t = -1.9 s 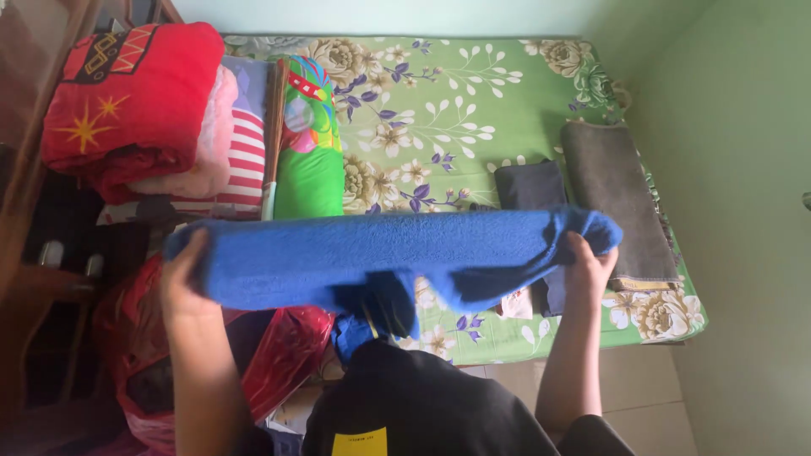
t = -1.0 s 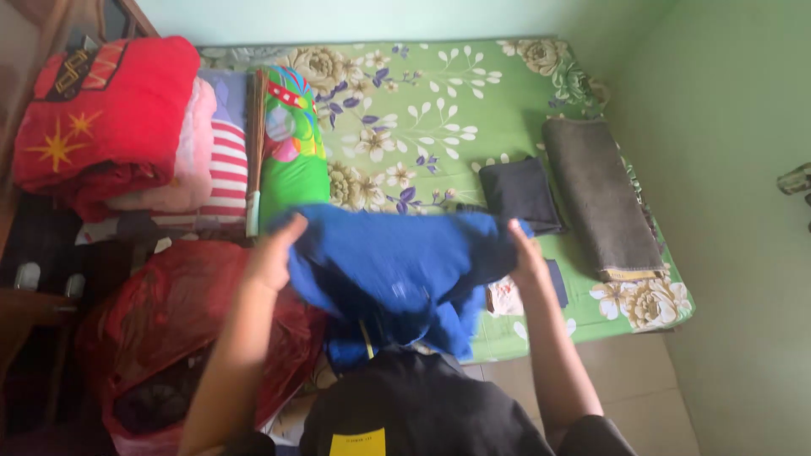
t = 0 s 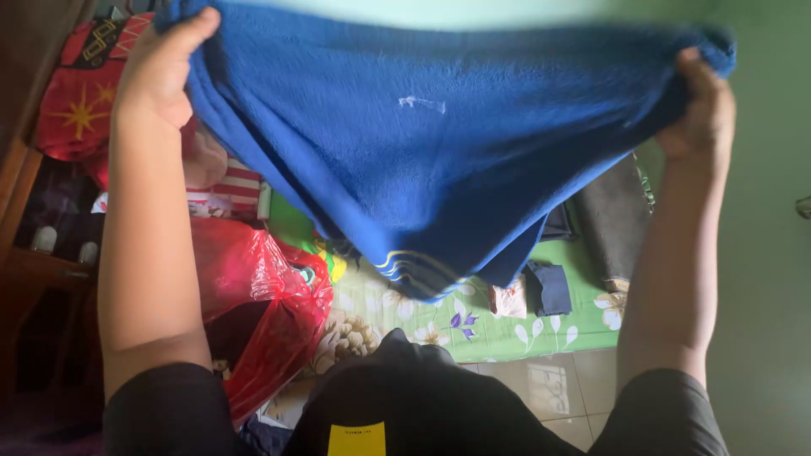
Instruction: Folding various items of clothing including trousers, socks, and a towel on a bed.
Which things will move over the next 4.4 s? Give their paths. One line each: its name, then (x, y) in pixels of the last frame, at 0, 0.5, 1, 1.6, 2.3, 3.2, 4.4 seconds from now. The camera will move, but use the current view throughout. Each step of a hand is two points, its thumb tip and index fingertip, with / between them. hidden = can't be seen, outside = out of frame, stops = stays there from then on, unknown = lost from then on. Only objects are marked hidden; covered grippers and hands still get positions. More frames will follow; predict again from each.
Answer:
blue towel with yellow stripes: (431, 142) (428, 162) (416, 207) (429, 282) (434, 284) (391, 211) (432, 257)
left hand: (205, 22)/(206, 8) (199, 45)/(205, 38) (186, 124)/(204, 125) (335, 176)/(346, 162) (438, 215)/(448, 174) (283, 106)/(283, 91) (426, 213)/(432, 193)
right hand: (693, 61)/(681, 55) (741, 88)/(729, 86) (664, 163)/(654, 165) (555, 185)/(537, 180) (460, 191)/(480, 166) (492, 265)/(500, 231) (427, 253)/(445, 229)

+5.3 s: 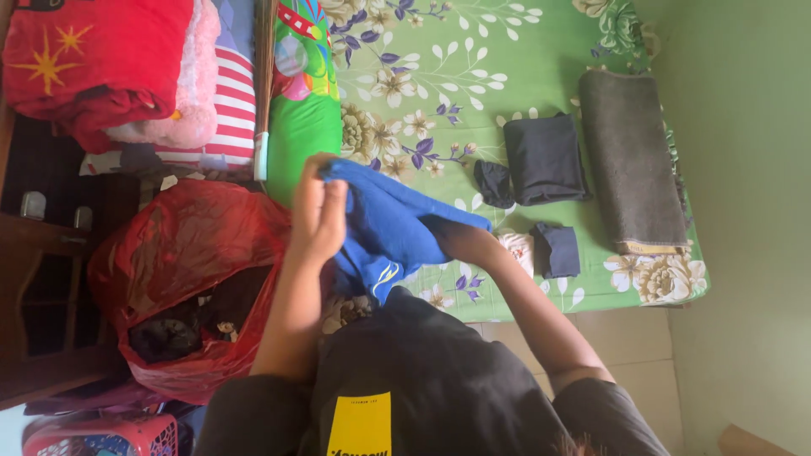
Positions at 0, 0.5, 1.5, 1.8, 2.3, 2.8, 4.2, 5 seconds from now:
blue towel with yellow stripes: (387, 228) (365, 206) (461, 48) (418, 200) (403, 230) (402, 216) (410, 288) (390, 252)
left hand: (337, 179)/(342, 161) (246, 149)/(249, 140) outside/(282, 1) (320, 255)/(328, 238) (338, 288)/(334, 286) (363, 262)/(344, 253) (367, 330)/(368, 335) (365, 273)/(361, 296)
right hand: (433, 236)/(421, 220) (515, 204)/(521, 189) (700, 29)/outside (552, 268)/(552, 263) (478, 295)/(478, 298) (447, 257)/(458, 249) (465, 323)/(477, 314) (431, 260)/(450, 265)

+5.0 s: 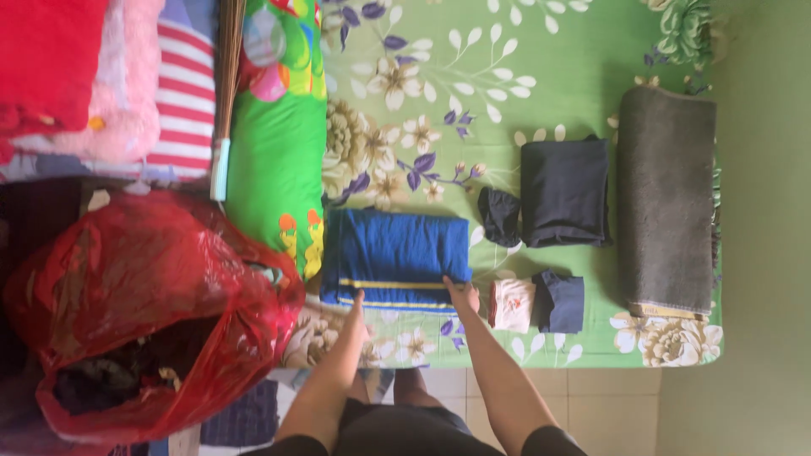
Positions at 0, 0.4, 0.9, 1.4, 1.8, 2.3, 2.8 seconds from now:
blue towel with yellow stripes: (397, 258) (394, 275) (475, 278) (645, 339) (753, 323) (716, 273) (716, 273)
left hand: (364, 287)/(357, 308) (409, 299)/(406, 301) (462, 304)/(434, 268) (626, 365)/(646, 327) (770, 333)/(757, 291) (632, 336)/(604, 305) (592, 304)/(574, 266)
right hand: (442, 277)/(464, 281) (443, 297)/(436, 301) (523, 330)/(511, 314) (693, 385)/(681, 366) (810, 372)/(802, 350) (681, 332)/(673, 331) (644, 289)/(677, 272)

